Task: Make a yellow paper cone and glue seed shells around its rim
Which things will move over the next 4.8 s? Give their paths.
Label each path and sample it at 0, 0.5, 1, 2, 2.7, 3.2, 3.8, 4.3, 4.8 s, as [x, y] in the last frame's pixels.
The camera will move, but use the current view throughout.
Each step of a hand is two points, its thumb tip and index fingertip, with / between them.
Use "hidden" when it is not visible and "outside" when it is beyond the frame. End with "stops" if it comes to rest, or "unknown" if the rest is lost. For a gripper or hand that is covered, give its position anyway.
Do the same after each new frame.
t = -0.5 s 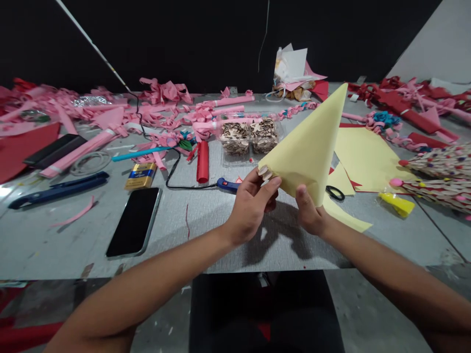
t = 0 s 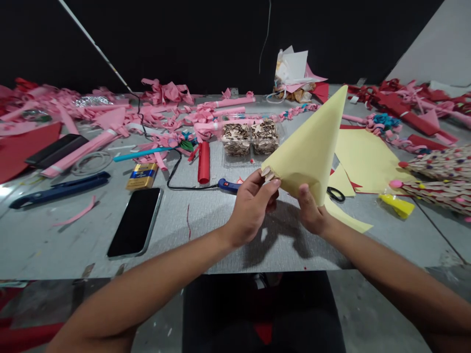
yellow paper cone: [312, 151] [328, 142] [342, 123] [312, 143] [310, 146] [309, 146] [309, 144] [309, 142] [309, 140]
small seed shell: [266, 173] [281, 163] hidden hidden hidden hidden hidden hidden hidden
left hand: [286, 178]/[278, 178] [289, 185]/[287, 175] [278, 208]/[295, 214] [232, 132]/[235, 138] [249, 159]/[247, 167] [296, 176]/[293, 183] [293, 192]/[291, 196] [298, 173]/[282, 179] [295, 168]/[285, 181]
right hand: [294, 188]/[277, 172] [309, 171]/[295, 159] [347, 143]/[341, 143] [322, 159]/[317, 158] [323, 154]/[313, 149] [323, 156]/[311, 153] [322, 156]/[312, 152] [322, 156]/[313, 146] [320, 159]/[310, 151]

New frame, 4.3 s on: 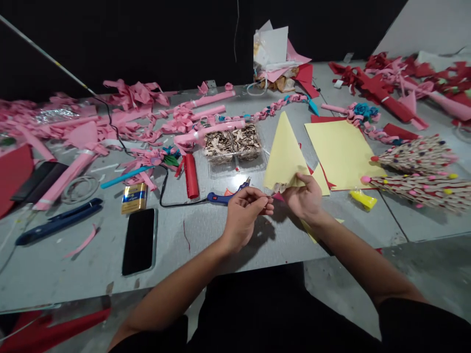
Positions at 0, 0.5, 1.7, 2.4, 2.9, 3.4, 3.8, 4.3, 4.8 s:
yellow paper cone: [285, 157] [285, 156] [275, 161] [282, 159] [287, 168] [277, 167] [271, 175] stops
blue hot glue gun: [230, 195] [230, 195] [230, 195] [230, 195] [237, 198] [235, 195] [249, 222] stops
small seed shell: [269, 198] [266, 193] [258, 195] [262, 187] hidden hidden hidden hidden hidden
left hand: [272, 197]/[261, 197] [270, 192]/[264, 198] [264, 192]/[254, 198] [261, 190]/[254, 201] [215, 209]/[229, 193] [218, 200]/[225, 197] [248, 218]/[249, 213] [248, 221]/[245, 216] [245, 221]/[244, 215]
right hand: [296, 172]/[289, 159] [294, 176]/[287, 165] [285, 181]/[277, 170] [285, 177]/[282, 173] [306, 167]/[305, 166] [296, 164]/[286, 158] [289, 171]/[280, 170] [286, 174]/[277, 176] [286, 174]/[277, 174]

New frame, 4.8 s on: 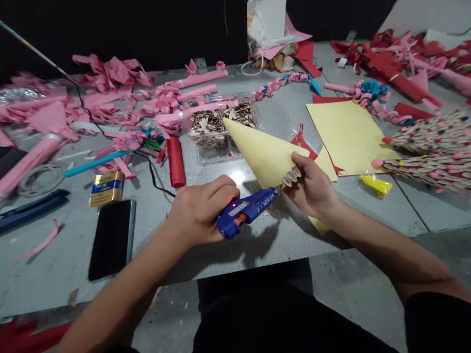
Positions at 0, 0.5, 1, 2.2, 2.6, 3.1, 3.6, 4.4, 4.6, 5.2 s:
yellow paper cone: [266, 154] [268, 152] [270, 151] [274, 152] [281, 149] [304, 125] [301, 126] [302, 126] [307, 121] [311, 113]
blue hot glue gun: [244, 211] [244, 210] [243, 209] [242, 211] [245, 209] [235, 204] [244, 217] stops
small seed shell: hidden hidden hidden hidden hidden hidden hidden hidden [259, 106] [305, 156]
left hand: [237, 209]/[236, 203] [237, 208]/[233, 204] [237, 209]/[236, 201] [238, 211]/[237, 202] [233, 204]/[238, 201] [205, 203]/[230, 196] [226, 120]/[219, 127] [229, 107]/[235, 106] [253, 112]/[255, 107] [320, 164]/[294, 159]
right hand: [289, 150]/[277, 154] [292, 146]/[275, 148] [296, 145]/[280, 146] [297, 143]/[281, 140] [304, 139]/[288, 139] [330, 124]/[312, 117] [331, 123]/[314, 123] [331, 123]/[318, 130] [334, 123]/[321, 129] [334, 127]/[325, 126]

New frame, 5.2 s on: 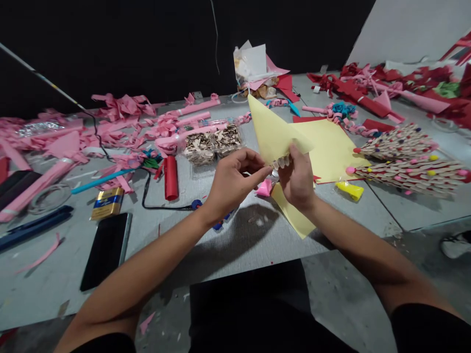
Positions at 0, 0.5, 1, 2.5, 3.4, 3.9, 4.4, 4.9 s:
yellow paper cone: [274, 132] [275, 131] [272, 136] [283, 136] [282, 138] [281, 139] [279, 138] [264, 148]
left hand: [282, 171]/[265, 168] [285, 169]/[262, 169] [270, 162]/[242, 179] [218, 136]/[217, 134] [214, 136]/[222, 137] [213, 133]/[216, 134] [215, 130]/[218, 136] [242, 209]/[245, 210]
right hand: [292, 142]/[288, 141] [290, 140]/[286, 142] [291, 140]/[287, 143] [293, 134]/[291, 140] [292, 136]/[289, 141] [293, 135]/[290, 139] [293, 135]/[288, 139] [283, 145]/[275, 149]

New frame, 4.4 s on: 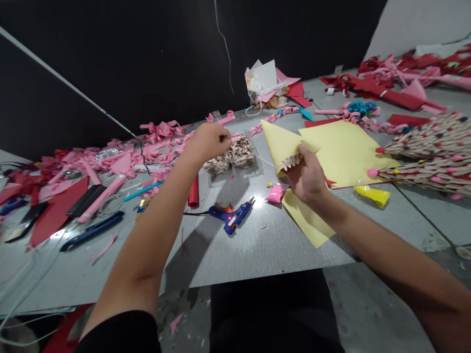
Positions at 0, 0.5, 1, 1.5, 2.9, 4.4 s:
yellow paper cone: [283, 145] [269, 156] [264, 159] [266, 157] [265, 162] [259, 158]
small seed shell: hidden hidden hidden [238, 198] [241, 196] [256, 199]
left hand: [227, 143]/[230, 148] [249, 214]/[251, 215] [247, 210]/[258, 212] [237, 196]/[238, 199] [239, 195]/[240, 193] [257, 199]/[258, 203]
right hand: [297, 142]/[293, 145] [286, 152]/[280, 156] [278, 160]/[276, 163] [279, 162]/[276, 156] [277, 170]/[277, 153] [261, 180]/[272, 164]

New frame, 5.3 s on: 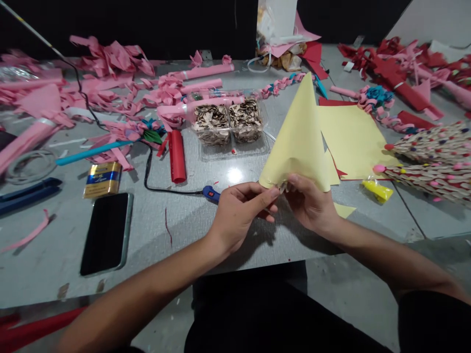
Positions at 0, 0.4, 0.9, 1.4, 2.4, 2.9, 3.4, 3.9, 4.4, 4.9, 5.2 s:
yellow paper cone: [300, 142] [303, 140] [303, 136] [297, 137] [299, 143] [306, 132] [309, 135] [312, 136] [304, 141] stops
small seed shell: [280, 189] [277, 188] [273, 188] [270, 188] hidden hidden hidden hidden hidden hidden hidden
small seed shell: hidden hidden hidden hidden hidden hidden hidden [256, 156] [261, 165] [267, 174] [277, 175]
left hand: [288, 192]/[273, 199] [287, 191]/[269, 197] [285, 192]/[265, 198] [282, 189]/[261, 200] [206, 116]/[205, 129] [242, 116]/[243, 112] [240, 112]/[242, 113] [257, 160]/[253, 155] [224, 154]/[224, 151] [269, 174]/[266, 172] [283, 179]/[269, 172]
right hand: [287, 173]/[296, 157] [284, 178]/[291, 162] [280, 181]/[293, 155] [278, 183]/[283, 160] [289, 175]/[295, 163] [294, 157]/[300, 152] [296, 158]/[301, 152] [297, 163]/[303, 152] [298, 162]/[301, 156] [296, 160]/[297, 164] [288, 166]/[291, 162]

